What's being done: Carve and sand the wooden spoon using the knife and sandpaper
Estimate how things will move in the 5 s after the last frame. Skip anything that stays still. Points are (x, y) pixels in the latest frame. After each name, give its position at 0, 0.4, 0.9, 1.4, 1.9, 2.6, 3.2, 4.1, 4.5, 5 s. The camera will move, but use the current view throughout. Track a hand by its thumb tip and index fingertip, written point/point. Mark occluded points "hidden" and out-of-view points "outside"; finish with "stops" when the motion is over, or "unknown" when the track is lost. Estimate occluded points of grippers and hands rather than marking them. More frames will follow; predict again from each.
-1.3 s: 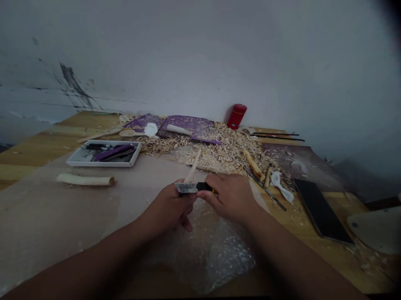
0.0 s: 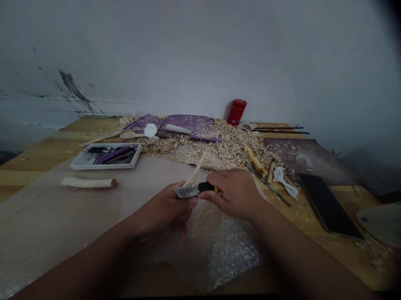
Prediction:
black and yellow utility knife: (207, 187) (235, 155) (219, 169) (247, 146) (203, 187) (198, 192) (201, 191) (204, 190) (237, 154) (202, 189)
left hand: (199, 201)/(196, 203) (197, 196)/(192, 203) (201, 201)/(197, 206) (205, 203)/(201, 210) (197, 193)/(194, 201) (197, 200)/(198, 195) (197, 200)/(198, 198) (199, 197)/(197, 197) (196, 196)/(195, 202) (198, 193)/(194, 206)
right hand: (208, 186)/(217, 183) (229, 159)/(237, 165) (212, 174)/(222, 176) (245, 146)/(247, 156) (197, 193)/(210, 191) (191, 199)/(206, 195) (193, 198)/(208, 193) (197, 198)/(210, 191) (228, 162)/(238, 168) (196, 195)/(208, 191)

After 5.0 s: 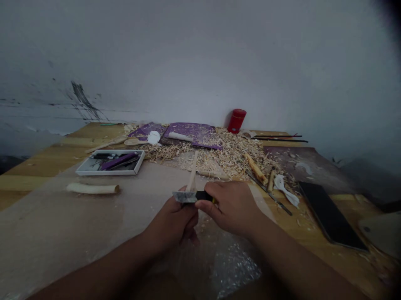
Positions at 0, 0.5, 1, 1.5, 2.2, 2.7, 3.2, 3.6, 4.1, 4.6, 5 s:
pale wooden spoon: (192, 181) (197, 184) (194, 181) (192, 180) (193, 180) (194, 181) (199, 186) (196, 182) (192, 180) (195, 178) (191, 179)
black and yellow utility knife: (205, 196) (253, 154) (205, 197) (253, 156) (208, 192) (225, 173) (228, 166) (223, 175) (205, 195) (208, 192) (209, 192)
left hand: (201, 199)/(197, 212) (202, 206)/(199, 210) (199, 204)/(197, 211) (200, 202)/(198, 207) (201, 202)/(199, 211) (201, 203)/(201, 207) (204, 205)/(201, 223) (202, 200)/(204, 205) (201, 199)/(198, 209) (200, 199)/(197, 210) (199, 196)/(195, 210)
right hand: (199, 202)/(211, 198) (240, 162)/(248, 169) (199, 202)/(211, 199) (241, 161)/(248, 170) (201, 200)/(211, 194) (219, 179)/(229, 184) (229, 165)/(235, 171) (217, 179)/(225, 183) (199, 201)/(210, 198) (206, 194)/(217, 190) (203, 198)/(214, 195)

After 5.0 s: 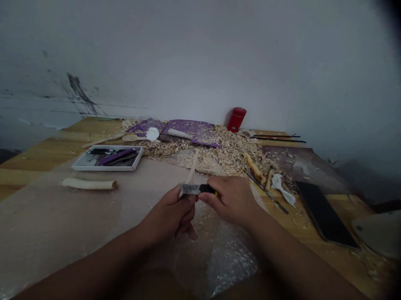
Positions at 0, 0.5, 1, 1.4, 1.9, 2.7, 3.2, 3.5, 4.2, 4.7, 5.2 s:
pale wooden spoon: (190, 176) (197, 182) (192, 177) (191, 178) (192, 175) (191, 176) (197, 180) (199, 185) (200, 184) (194, 178) (197, 180)
black and yellow utility knife: (207, 189) (238, 163) (205, 194) (217, 175) (205, 192) (205, 190) (252, 154) (222, 174) (250, 153) (208, 194) (210, 200)
left hand: (198, 194)/(193, 207) (201, 200)/(198, 210) (198, 197)/(197, 205) (198, 196)/(195, 203) (197, 197)/(196, 202) (199, 194)/(193, 204) (201, 202)/(199, 211) (204, 204)/(202, 212) (205, 204)/(201, 212) (198, 199)/(195, 210) (203, 204)/(202, 213)
right hand: (202, 196)/(212, 193) (227, 172)/(236, 177) (198, 200)/(210, 199) (215, 179)/(227, 179) (195, 201)/(209, 197) (196, 198)/(208, 195) (248, 158)/(247, 168) (216, 178)/(226, 181) (247, 154)/(248, 164) (201, 202)/(212, 201) (203, 211)/(213, 205)

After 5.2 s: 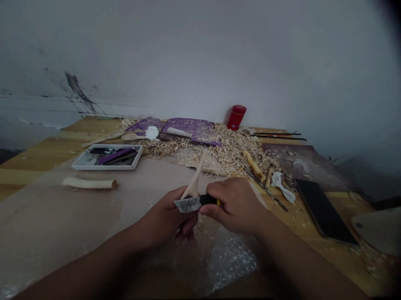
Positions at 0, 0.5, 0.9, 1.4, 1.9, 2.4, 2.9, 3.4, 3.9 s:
black and yellow utility knife: (209, 199) (224, 182) (211, 198) (227, 179) (212, 191) (207, 193) (237, 161) (204, 193) (223, 173)
right hand: (201, 210)/(212, 203) (215, 190)/(225, 187) (204, 209)/(214, 203) (217, 187)/(227, 186) (206, 199)/(216, 192) (200, 201)/(212, 197) (228, 166)/(237, 171) (195, 202)/(208, 197) (217, 178)/(227, 181)

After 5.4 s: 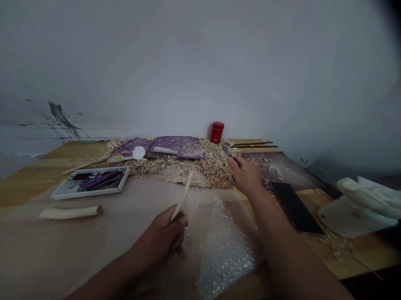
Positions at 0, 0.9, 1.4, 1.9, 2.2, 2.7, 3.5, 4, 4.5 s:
pale wooden spoon: (184, 197) (186, 190) (189, 193) (182, 184) (177, 190) (178, 191) (176, 191) (178, 192) (179, 193)
black and yellow utility knife: (231, 158) (218, 176) (205, 188) (191, 200) (187, 209) (195, 197) (196, 194) (186, 208) (191, 202)
left hand: (190, 217)/(186, 228) (175, 200)/(175, 188) (200, 221)/(193, 215) (190, 211)/(189, 202) (181, 218)/(182, 212) (180, 219)/(176, 217) (180, 219)/(177, 216) (180, 216)/(180, 213) (181, 216)/(181, 214)
right hand: (227, 159)/(230, 167) (206, 178)/(209, 180) unknown

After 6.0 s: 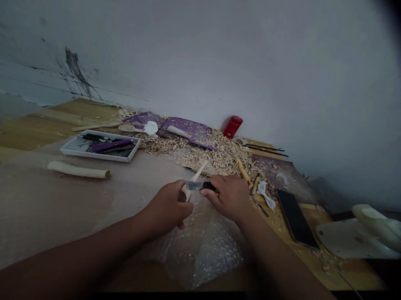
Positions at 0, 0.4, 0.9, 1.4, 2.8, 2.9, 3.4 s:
pale wooden spoon: (194, 178) (195, 178) (194, 178) (194, 178) (178, 201) stops
black and yellow utility knife: (209, 186) (199, 194) (207, 187) (207, 184) (196, 205) (196, 205) (197, 202)
left hand: (193, 205)/(193, 201) (189, 204)/(194, 200) (190, 204)/(191, 200) (197, 203)/(198, 194) (179, 180)/(179, 186) (179, 182)/(177, 188) (180, 185)/(176, 191)
right hand: (201, 192)/(212, 190) (192, 199)/(200, 200) (200, 192)/(211, 189) (206, 189)/(207, 198) (186, 216)/(200, 204) (187, 215)/(201, 204) (190, 210)/(203, 202)

